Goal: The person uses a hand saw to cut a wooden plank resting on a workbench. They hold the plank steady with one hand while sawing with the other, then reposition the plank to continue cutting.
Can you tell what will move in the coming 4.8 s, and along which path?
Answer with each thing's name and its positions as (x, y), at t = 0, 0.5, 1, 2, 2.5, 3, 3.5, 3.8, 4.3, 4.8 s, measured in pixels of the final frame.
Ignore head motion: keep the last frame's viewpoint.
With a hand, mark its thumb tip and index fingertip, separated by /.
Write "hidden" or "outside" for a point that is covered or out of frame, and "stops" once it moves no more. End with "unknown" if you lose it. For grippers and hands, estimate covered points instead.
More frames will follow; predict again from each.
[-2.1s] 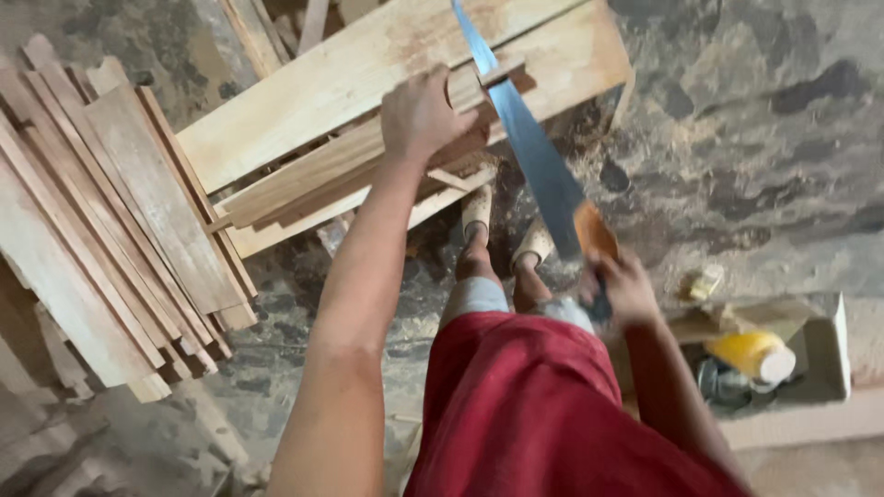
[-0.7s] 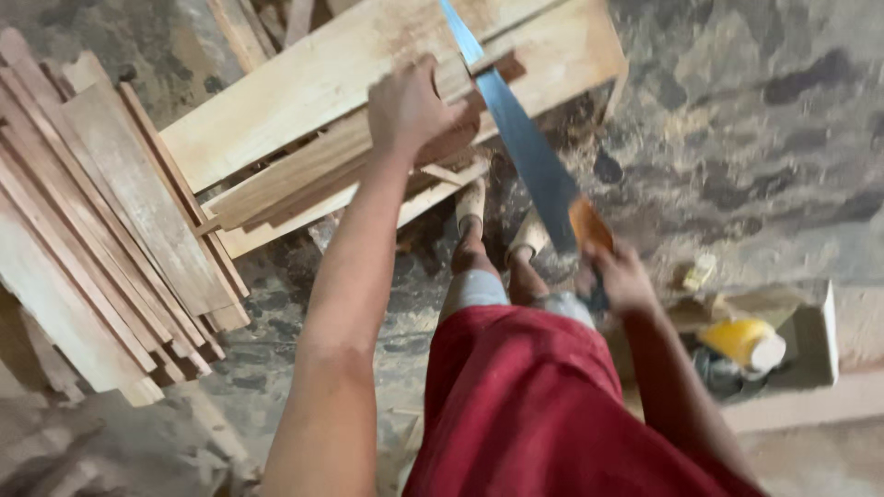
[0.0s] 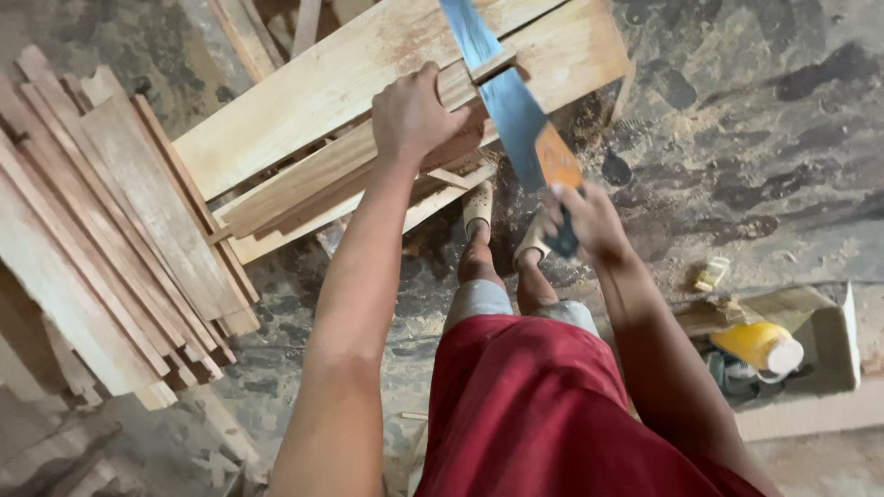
hand saw with orange and black handle: (518, 124) (517, 133) (524, 150) (515, 157) (526, 186) (599, 204) (650, 172) (657, 142) (614, 211) (612, 224)
wooden plank with tenon ends: (345, 159) (343, 161) (342, 161) (338, 158) (338, 155) (335, 139) (356, 115) (357, 133) (327, 162) (283, 157)
left hand: (464, 112)/(431, 86) (461, 117)/(428, 78) (460, 109)/(427, 71) (459, 98)/(421, 82) (453, 88)/(427, 79) (460, 87)/(428, 75) (437, 92)/(370, 23) (371, 133)/(309, 151) (321, 142)/(343, 173) (298, 166)/(270, 127)
right hand: (558, 191)/(554, 201) (557, 192)/(552, 198) (569, 212)/(569, 220) (556, 242)/(556, 256) (569, 246)/(565, 271) (655, 319)/(639, 328) (678, 281)/(670, 290) (732, 247)/(713, 258) (664, 302)/(643, 313) (641, 302)/(620, 310)

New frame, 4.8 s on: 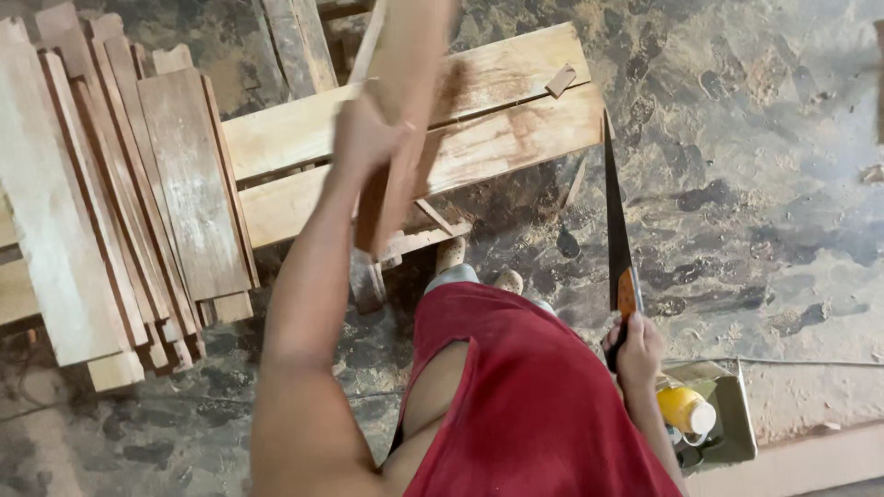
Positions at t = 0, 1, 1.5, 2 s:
hand saw with orange and black handle: (619, 248) (626, 218) (631, 203) (623, 202)
wooden plank with tenon ends: (403, 110) (434, 138) stops
left hand: (398, 129)/(383, 95) (565, 100)/(556, 91) (531, 86)/(528, 90) (414, 152)/(409, 124)
right hand: (639, 315)/(619, 324) (625, 306)/(602, 310) (635, 296)/(612, 302) (628, 302)/(607, 310)

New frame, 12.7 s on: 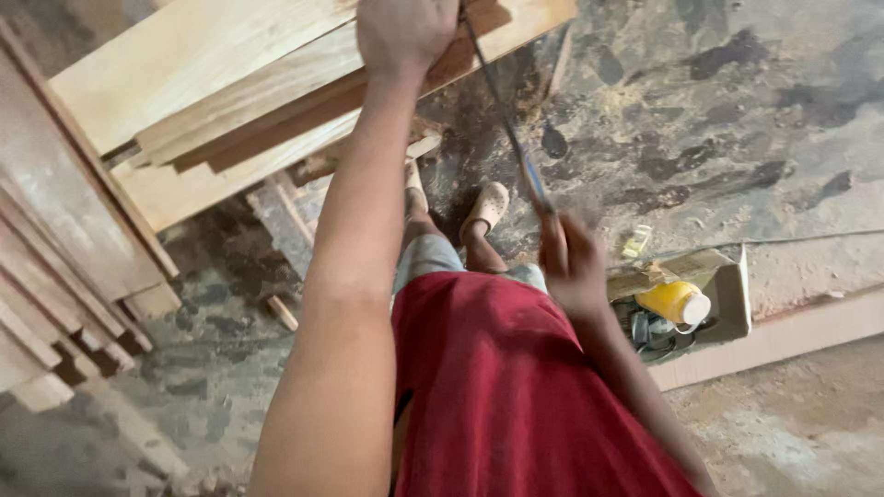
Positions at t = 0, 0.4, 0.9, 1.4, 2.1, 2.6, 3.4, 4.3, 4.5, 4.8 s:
hand saw with orange and black handle: (514, 141) (515, 139) (508, 137) (520, 165) (623, 176) (667, 112) (599, 68) (527, 66) (512, 76) (477, 82)
wooden plank with tenon ends: (283, 90) (304, 97) (303, 85) (308, 95) (306, 94) (322, 68) (156, 197) (101, 201) stops
left hand: outside/(437, 11) outside/(426, 10) outside/(415, 1) outside/(417, 1) outside (445, 24)/outside (175, 160)/(185, 192) (312, 194)/(264, 176) (252, 210)/(220, 173) (253, 188)/(227, 159)
right hand: (553, 228)/(546, 250) (545, 212)/(542, 231) (540, 216)/(535, 217) (549, 245)/(545, 250) (637, 284)/(613, 289) (685, 204)/(656, 213) (657, 145)/(631, 168) (595, 120)/(578, 147) (582, 122)/(566, 148) (550, 131)/(541, 158)

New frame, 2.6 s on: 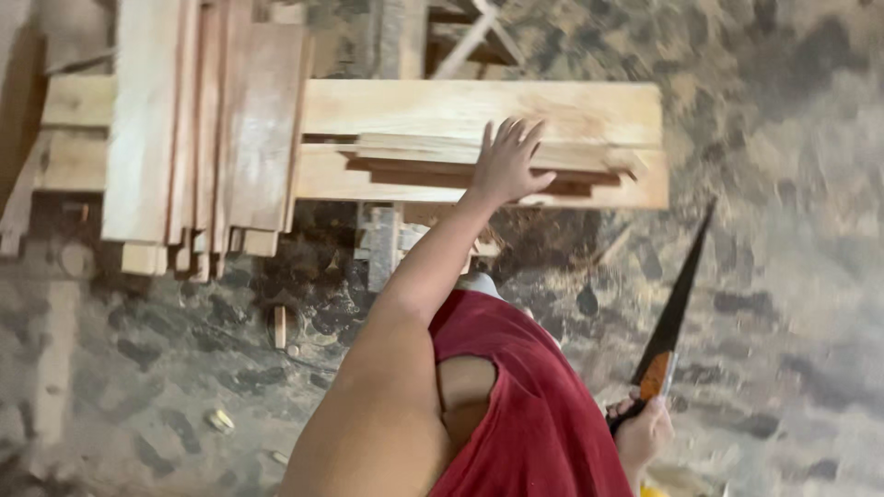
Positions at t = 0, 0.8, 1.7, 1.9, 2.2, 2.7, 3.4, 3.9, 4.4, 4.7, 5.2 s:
hand saw with orange and black handle: (673, 320) (638, 261) (592, 233) (578, 234) (552, 224) (499, 182) (486, 204) (473, 198) (660, 340) (776, 412) (785, 363)
wooden plank with tenon ends: (477, 152) (321, 154) (288, 134) stops
wooden plank with pencil-marked tenon ends: hidden hidden hidden hidden hidden (25, 178) (108, 95) (155, 97) (544, 190) (633, 217) (579, 221)
left hand: (554, 179)/(544, 120) (335, 146)/(317, 168) (387, 227)/(367, 194) (336, 212)/(337, 175) (351, 197)/(349, 170) (209, 148)/(178, 125) (138, 166)/(74, 139) (164, 192)/(110, 141) (469, 264)/(470, 182) (566, 260)/(593, 201) (681, 253)/(699, 225)
right hand: (663, 399)/(637, 395) (660, 334)/(633, 343) (622, 292)/(600, 306) (611, 290)/(591, 303) (586, 283)/(569, 299) (528, 249)/(505, 260) (497, 259)/(495, 278) (462, 288)/(468, 294) (636, 413)/(615, 410) (726, 477)/(701, 472) (741, 439)/(714, 436)

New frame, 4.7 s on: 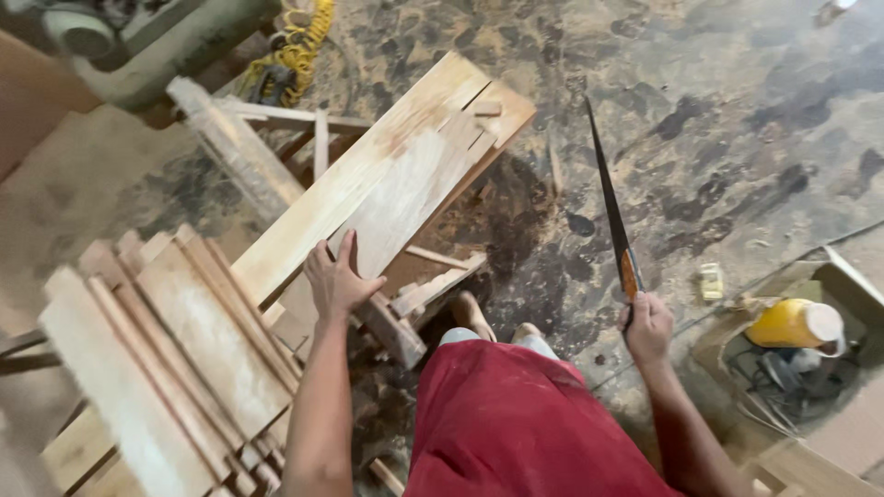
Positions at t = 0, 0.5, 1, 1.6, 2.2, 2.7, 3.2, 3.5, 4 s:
hand saw with orange and black handle: (613, 214) (576, 182) (545, 181) (519, 142) (526, 205) (530, 208) (514, 205) (513, 217) (512, 230)
wooden plank with pencil-marked tenon ends: (394, 204) (366, 245) (339, 284) (344, 295) (361, 282) (340, 236) (327, 220) (320, 226) (320, 233)
left hand: (381, 280)/(347, 230) (443, 192)/(429, 165) (464, 162)/(459, 156) (374, 260)/(346, 248) (407, 282)/(394, 225) (410, 221)/(390, 184) (432, 193)/(401, 163) (424, 188)/(395, 174) (422, 191)/(397, 176)
right hand: (638, 292)/(625, 305) (611, 258)/(597, 276) (594, 235)/(589, 247) (586, 196)/(576, 213) (582, 266)/(571, 279) (580, 276)/(559, 289) (585, 256)/(562, 277) (583, 260)/(559, 283) (579, 268)/(556, 289)

